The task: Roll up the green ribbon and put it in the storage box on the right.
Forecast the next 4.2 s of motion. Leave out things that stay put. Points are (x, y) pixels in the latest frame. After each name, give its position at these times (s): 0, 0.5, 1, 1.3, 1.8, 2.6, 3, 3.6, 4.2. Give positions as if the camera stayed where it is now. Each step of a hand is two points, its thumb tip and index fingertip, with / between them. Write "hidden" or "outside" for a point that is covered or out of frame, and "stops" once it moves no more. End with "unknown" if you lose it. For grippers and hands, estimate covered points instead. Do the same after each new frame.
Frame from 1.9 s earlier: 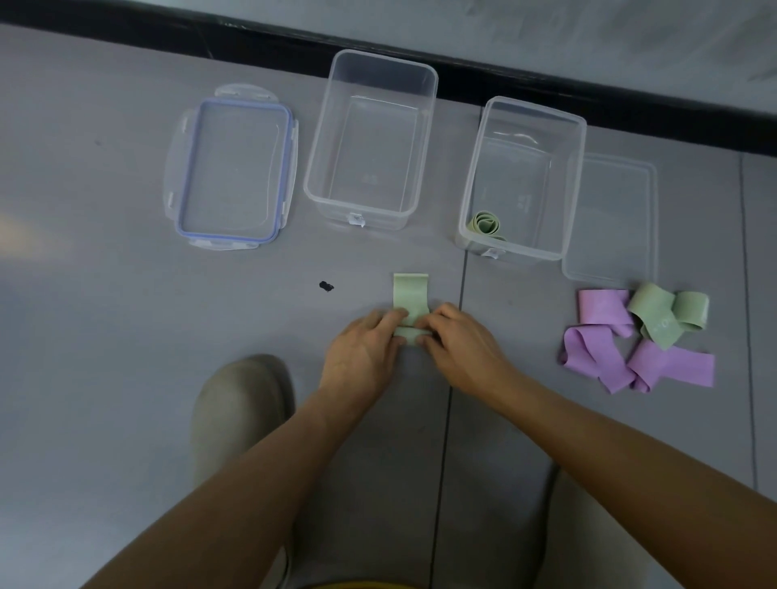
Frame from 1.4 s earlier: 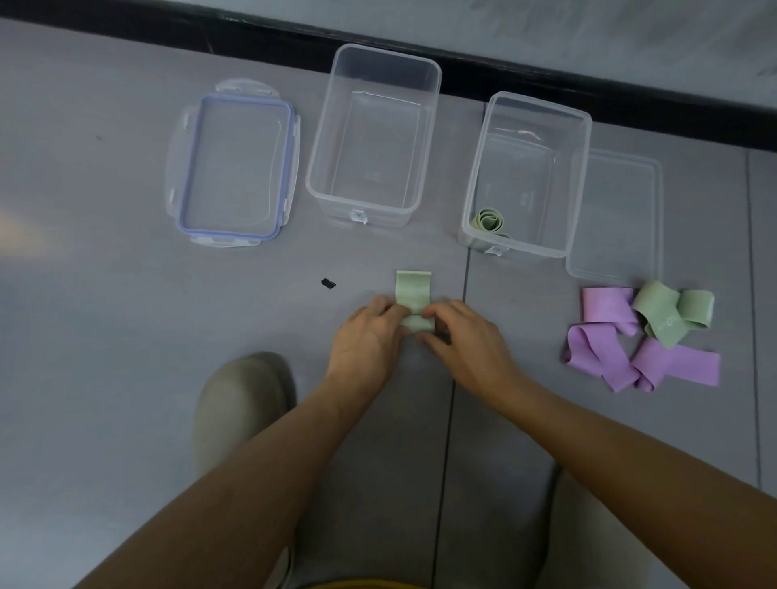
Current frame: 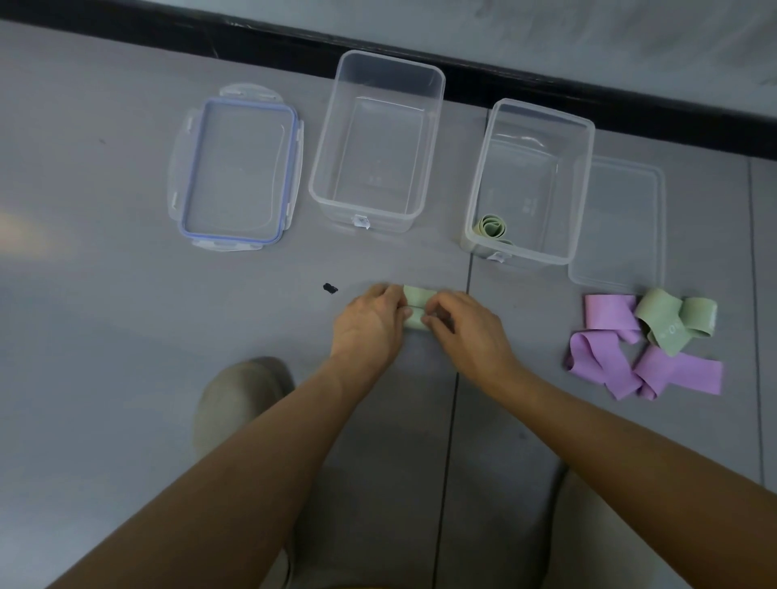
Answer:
light green ribbon: (418, 308) (420, 298) (420, 290) (442, 275) (540, 210) (545, 213) (517, 231) (513, 241) (518, 241)
left hand: (404, 306)/(396, 307) (410, 301)/(410, 285) (405, 283)/(404, 270) (435, 264)/(435, 259) (530, 195)/(532, 209) (504, 248)/(504, 226) (493, 242)/(508, 214) (491, 245)/(520, 219) (497, 250)/(514, 223)
right hand: (425, 320)/(431, 314) (430, 303)/(431, 295) (425, 300)/(424, 276) (440, 286)/(434, 263) (544, 210)/(552, 190) (539, 218)/(538, 203) (510, 240)/(514, 222) (531, 234)/(508, 225) (547, 236)/(519, 218)

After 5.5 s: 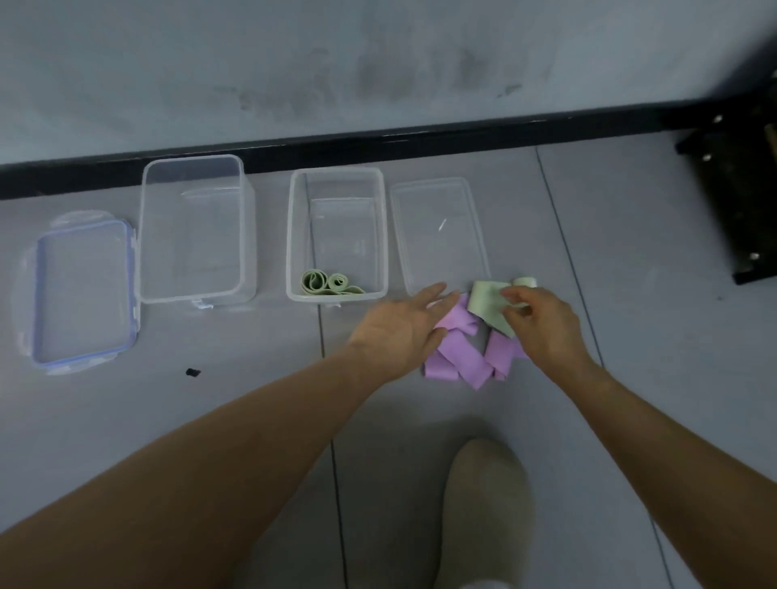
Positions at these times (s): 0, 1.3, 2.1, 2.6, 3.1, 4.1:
light green ribbon: (495, 301) (491, 306) (193, 370) (216, 324) (265, 396) (275, 399)
left hand: (443, 323)/(454, 284) (470, 299)/(474, 268) (190, 307)/(193, 308) (225, 340)/(233, 319) (261, 413)/(262, 419) (250, 472)/(258, 434)
right hand: (506, 311)/(504, 297) (481, 286)/(482, 280) (216, 327)/(228, 319) (224, 305)/(233, 313) (268, 307)/(270, 309) (313, 464)/(299, 445)

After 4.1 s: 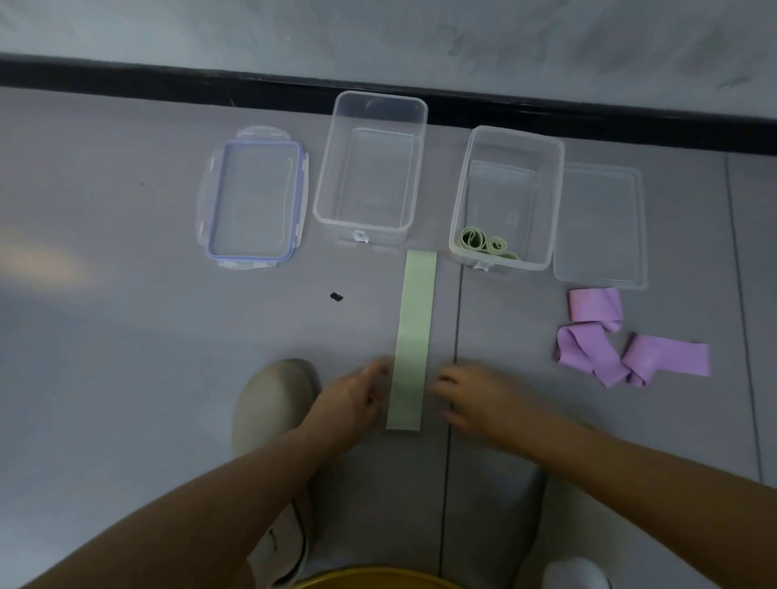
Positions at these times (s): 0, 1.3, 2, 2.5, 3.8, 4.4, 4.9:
light green ribbon: (413, 340) (414, 332) (416, 329) (416, 327) (416, 320) stops
left hand: (380, 399)/(390, 367) (397, 416)/(394, 412) (398, 404)/(393, 402) (397, 404)/(394, 402) (399, 403)/(398, 393) (400, 385)/(397, 380) (404, 375)/(397, 372)
right hand: (441, 408)/(426, 388) (416, 423)/(421, 415) (413, 404)/(419, 406) (415, 404)/(419, 406) (411, 392)/(419, 391) (416, 395)/(420, 387) (419, 378)/(421, 378)

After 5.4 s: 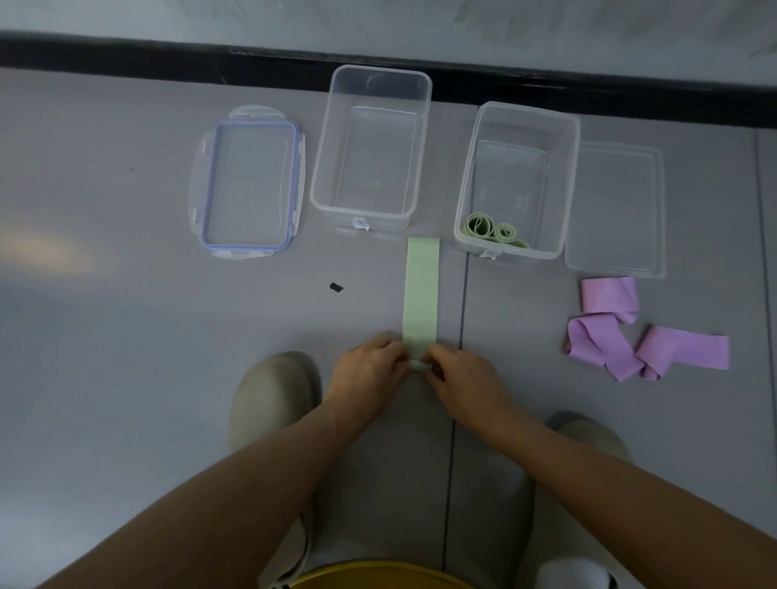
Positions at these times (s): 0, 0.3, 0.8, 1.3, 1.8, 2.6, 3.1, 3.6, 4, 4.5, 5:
light green ribbon: (421, 305) (421, 303) (422, 300) (424, 296) (415, 295) (414, 283) (402, 286) (412, 292) (412, 288) (414, 284) (413, 292)
left hand: (410, 363)/(400, 360) (407, 350)/(401, 345) (403, 355)/(400, 347) (408, 334)/(406, 336) (408, 338)/(406, 329) (406, 318)/(412, 304) (406, 321)/(403, 311) (396, 326)/(400, 310) (398, 311)/(398, 304) (399, 316)/(404, 293) (401, 305)/(399, 291)
right hand: (421, 370)/(425, 366) (425, 363)/(425, 352) (428, 353)/(427, 351) (427, 346)/(426, 334) (432, 336)/(428, 327) (430, 317)/(431, 311) (433, 319)/(427, 307) (425, 322)/(425, 315) (427, 305)/(426, 306) (425, 310)/(424, 296) (419, 318)/(422, 299)

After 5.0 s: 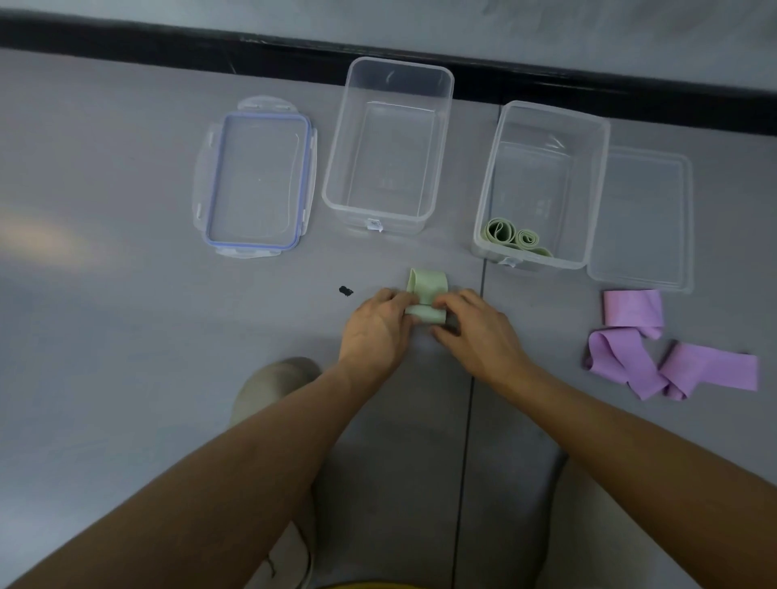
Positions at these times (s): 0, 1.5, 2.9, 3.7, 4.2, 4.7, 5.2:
light green ribbon: (427, 299) (431, 302) (548, 217) (577, 205) (562, 219) (557, 244) (562, 253)
left hand: (415, 312)/(413, 297) (417, 309)/(423, 292) (528, 226)/(535, 207) (558, 217)/(569, 194) (548, 231)/(555, 209) (550, 264)/(540, 224) (550, 265)/(552, 233)
right hand: (433, 326)/(436, 306) (437, 309)/(434, 291) (551, 214)/(557, 215) (588, 218)/(588, 187) (571, 224)/(573, 208) (556, 245)/(562, 234) (573, 236)/(570, 247)

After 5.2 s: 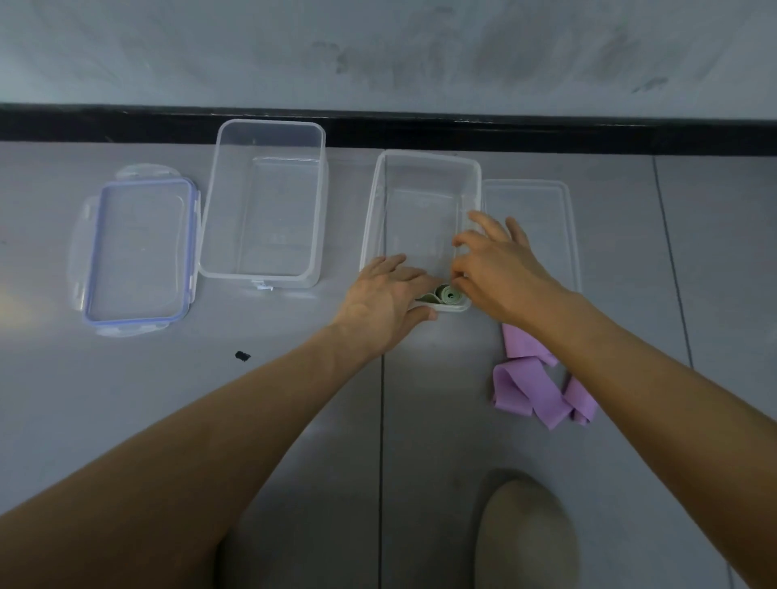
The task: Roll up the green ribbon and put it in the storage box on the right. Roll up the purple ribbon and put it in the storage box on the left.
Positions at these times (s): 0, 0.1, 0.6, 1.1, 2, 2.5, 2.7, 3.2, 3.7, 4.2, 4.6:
purple ribbon: (529, 389) (529, 389) (529, 389) (529, 389) (558, 403) (530, 388) (479, 361) (334, 381) (337, 386) (334, 392) (331, 405)
left hand: (435, 310)/(436, 275) (439, 313)/(443, 276) (451, 322)/(446, 256) (513, 338)/(535, 315) (552, 404)/(542, 395) (524, 350)/(517, 352) (453, 337)/(455, 345) (335, 407)/(329, 417) (335, 461)/(341, 465) (326, 463)/(327, 449) (320, 457)/(326, 489)
right hand: (454, 277)/(456, 287) (455, 277)/(460, 288) (476, 264)/(460, 252) (593, 327)/(590, 280) (557, 424)/(557, 386) (549, 361)/(537, 354) (487, 343)/(474, 340) (345, 337)/(337, 338) (339, 318)/(341, 329) (337, 333)/(344, 307) (322, 520)/(329, 477)

